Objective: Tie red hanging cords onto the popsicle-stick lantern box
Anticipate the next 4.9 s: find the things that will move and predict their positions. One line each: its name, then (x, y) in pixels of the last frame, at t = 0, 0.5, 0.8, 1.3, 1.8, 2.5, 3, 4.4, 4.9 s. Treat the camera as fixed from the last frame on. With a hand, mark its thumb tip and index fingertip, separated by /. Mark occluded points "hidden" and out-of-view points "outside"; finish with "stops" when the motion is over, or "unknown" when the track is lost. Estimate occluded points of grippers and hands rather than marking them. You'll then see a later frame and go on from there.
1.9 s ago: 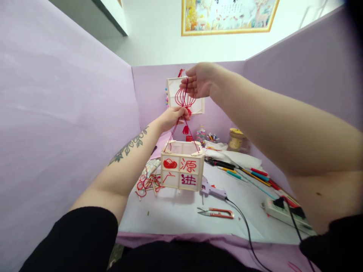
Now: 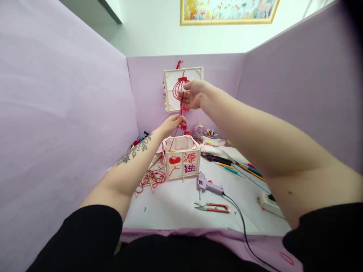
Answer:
red hanging cords: (181, 119) (178, 120) (179, 119) (176, 121) (178, 121) (183, 129) (182, 130) (175, 132) (180, 124)
left hand: (183, 116)/(185, 122) (180, 118)/(181, 122) (181, 118)/(182, 124) (179, 119)/(181, 125) (179, 123)/(182, 128) (186, 131)/(185, 131) (185, 129)/(183, 133) (167, 133)/(164, 129) (181, 120)/(172, 109)
right hand: (183, 90)/(181, 89) (177, 90)/(175, 89) (177, 91)/(175, 90) (175, 91)/(171, 91) (174, 87)/(172, 89) (182, 133)/(177, 120) (184, 129)/(187, 130) (183, 124)/(184, 123) (181, 123)/(183, 125)

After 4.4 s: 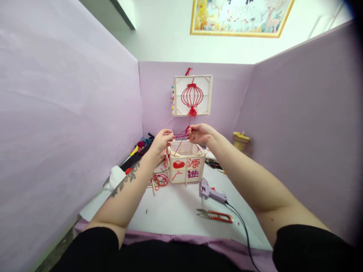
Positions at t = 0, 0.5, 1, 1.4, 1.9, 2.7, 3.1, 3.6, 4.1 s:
red hanging cords: (181, 136) (187, 129) (187, 135) (186, 138) (187, 140) (185, 140) (184, 141) (185, 138) (186, 134)
left hand: (174, 136)/(171, 132) (189, 125)/(179, 112) (189, 133)/(175, 118) (188, 138)/(174, 125) (187, 138)/(175, 129) (186, 143)/(180, 126) (183, 139)/(180, 131) (183, 142)/(184, 139) (185, 136)/(188, 126)
right hand: (190, 128)/(191, 128) (187, 127)/(190, 129) (186, 131)/(189, 134) (190, 137)/(187, 133) (192, 136)/(188, 137) (188, 138)/(187, 139) (187, 138)/(188, 138) (187, 126)/(189, 126) (186, 120)/(187, 120)

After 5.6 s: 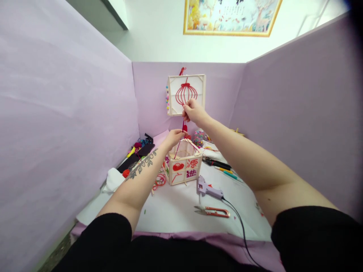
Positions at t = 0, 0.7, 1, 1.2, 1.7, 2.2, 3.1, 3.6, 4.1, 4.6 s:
popsicle-stick lantern box: (183, 163) (183, 163) (183, 163) (183, 163) (183, 163) (183, 163) (186, 161) (187, 159) (192, 160) (189, 158)
red hanging cords: (183, 131) (184, 131) (184, 130) (183, 129) (182, 128) (183, 128) (187, 129) (189, 129) (190, 127) (195, 147)
left hand: (184, 134)/(189, 135) (187, 138)/(188, 143) (187, 139)/(187, 142) (186, 126)/(185, 122) (179, 116)/(181, 119) (162, 120)/(163, 118) (171, 137)/(173, 139) (179, 140)/(183, 141) (199, 147)/(200, 149) (168, 147)/(168, 150)

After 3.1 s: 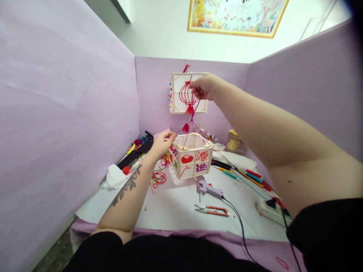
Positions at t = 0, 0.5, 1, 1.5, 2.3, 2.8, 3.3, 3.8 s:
popsicle-stick lantern box: (188, 159) (189, 157) (194, 159) (191, 157) (191, 157) (191, 157) (187, 157) (189, 140)
red hanging cords: (190, 127) (192, 128) (193, 126) (197, 146) (194, 147) (191, 138) (175, 150) (180, 154)
left hand: (174, 135)/(176, 136) (181, 138)/(185, 139) (201, 146)/(202, 148) (171, 145)/(170, 148) (175, 145)/(174, 143) (190, 129)/(193, 130) (166, 146)/(169, 144) (166, 151)/(173, 151)

